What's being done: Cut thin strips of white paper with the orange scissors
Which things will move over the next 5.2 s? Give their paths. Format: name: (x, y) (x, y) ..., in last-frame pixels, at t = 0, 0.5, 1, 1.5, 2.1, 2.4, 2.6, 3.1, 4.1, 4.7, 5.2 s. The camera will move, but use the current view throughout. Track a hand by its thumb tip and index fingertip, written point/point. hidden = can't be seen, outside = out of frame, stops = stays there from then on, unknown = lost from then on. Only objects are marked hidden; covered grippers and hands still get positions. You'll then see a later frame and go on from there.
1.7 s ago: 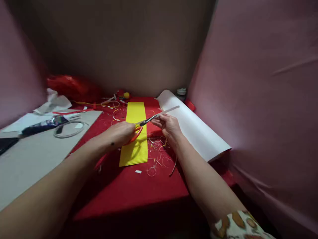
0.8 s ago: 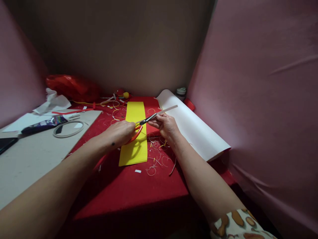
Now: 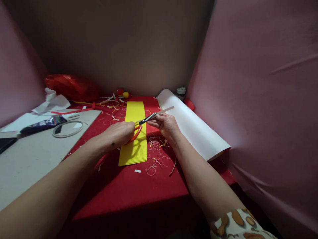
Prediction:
orange and yellow handled scissors: (140, 124) (140, 124) (140, 125) (141, 125) (134, 113) (130, 108) (131, 110) (132, 111) (120, 106) (116, 103) (126, 109)
left hand: (137, 129)/(131, 135) (137, 130)/(131, 137) (136, 131)/(133, 137) (138, 130)/(136, 134) (133, 121)/(129, 124) (129, 120)/(131, 118) (133, 124)/(132, 122) (134, 124)/(134, 121) (124, 122)/(126, 119) (121, 116)/(121, 116) (127, 121)/(126, 121)
right hand: (155, 115)/(157, 115) (154, 117)/(154, 116) (153, 118)/(153, 116) (152, 119)/(151, 117) (153, 117)/(154, 116) (158, 114)/(159, 112) (161, 112)/(162, 111) (154, 115)/(155, 114) (155, 117)/(156, 116) stops

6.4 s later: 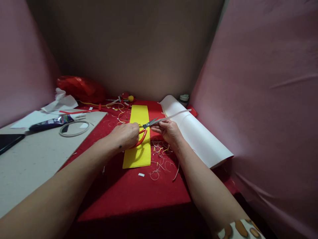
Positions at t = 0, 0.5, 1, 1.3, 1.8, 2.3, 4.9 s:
long white paper strip with yellow back: (167, 118) (169, 118) (168, 118) (167, 118) (166, 118) (164, 117) (155, 121)
left hand: (136, 134)/(135, 133) (134, 133)/(134, 134) (136, 134)/(133, 138) (134, 137)/(134, 138) (135, 134)/(133, 138) (138, 134)/(134, 141) unknown

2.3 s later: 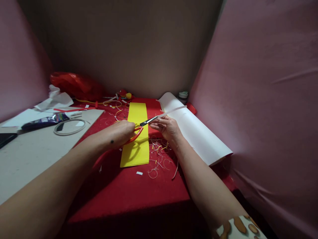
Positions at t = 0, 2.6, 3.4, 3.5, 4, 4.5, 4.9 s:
orange and yellow handled scissors: (140, 125) hidden (131, 111) (130, 110) (141, 121) (140, 124) (140, 124)
long white paper strip with yellow back: (162, 115) (153, 119) (162, 115) (162, 115) (153, 117) stops
right hand: (157, 120)/(158, 118) (158, 120)/(159, 119) (162, 117)/(164, 116) (161, 116)/(163, 115) (159, 116)/(161, 116) (157, 117)/(159, 117) (155, 119)/(158, 118)

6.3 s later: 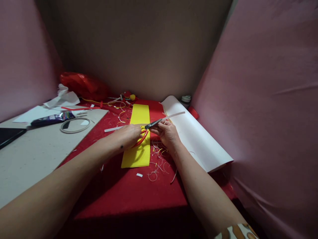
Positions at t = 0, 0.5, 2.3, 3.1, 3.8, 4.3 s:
orange and yellow handled scissors: (145, 128) (145, 128) (141, 118) hidden (140, 127) (140, 127)
long white paper strip with yellow back: (152, 124) (152, 124) (160, 122) (165, 120) (168, 120) (169, 120)
left hand: (140, 136)/(142, 135) (143, 138)/(144, 138) (140, 129)/(138, 130) unknown

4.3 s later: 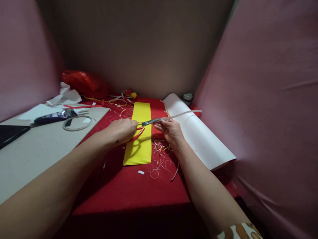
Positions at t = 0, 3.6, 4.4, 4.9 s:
orange and yellow handled scissors: (141, 125) (135, 111) (136, 112) (136, 117)
long white paper strip with yellow back: (170, 118) (162, 120) (166, 120) (166, 120)
left hand: (139, 129)/(132, 132) (136, 122)/(137, 122) (134, 123)/(136, 123) (135, 125)/(128, 128)
right hand: (160, 121)/(162, 120) (158, 121)/(160, 118) (154, 123)/(156, 123) (157, 123)/(158, 123)

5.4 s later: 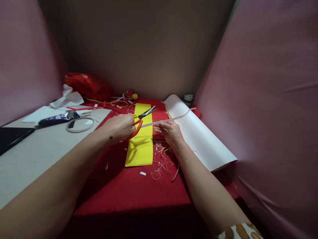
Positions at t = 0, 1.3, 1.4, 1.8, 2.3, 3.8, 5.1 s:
orange and yellow handled scissors: hidden (140, 115) (140, 115) (137, 116) (128, 111) (141, 124) (131, 109)
long white paper strip with yellow back: (167, 121) (166, 119) (167, 119) (166, 121) (168, 119) (173, 122) (165, 110)
right hand: (160, 124)/(162, 123) (161, 123)/(160, 123) (161, 122)/(160, 122) (167, 120)/(165, 118) (167, 119)/(166, 118) (160, 123)/(161, 123) (166, 114)/(161, 114)

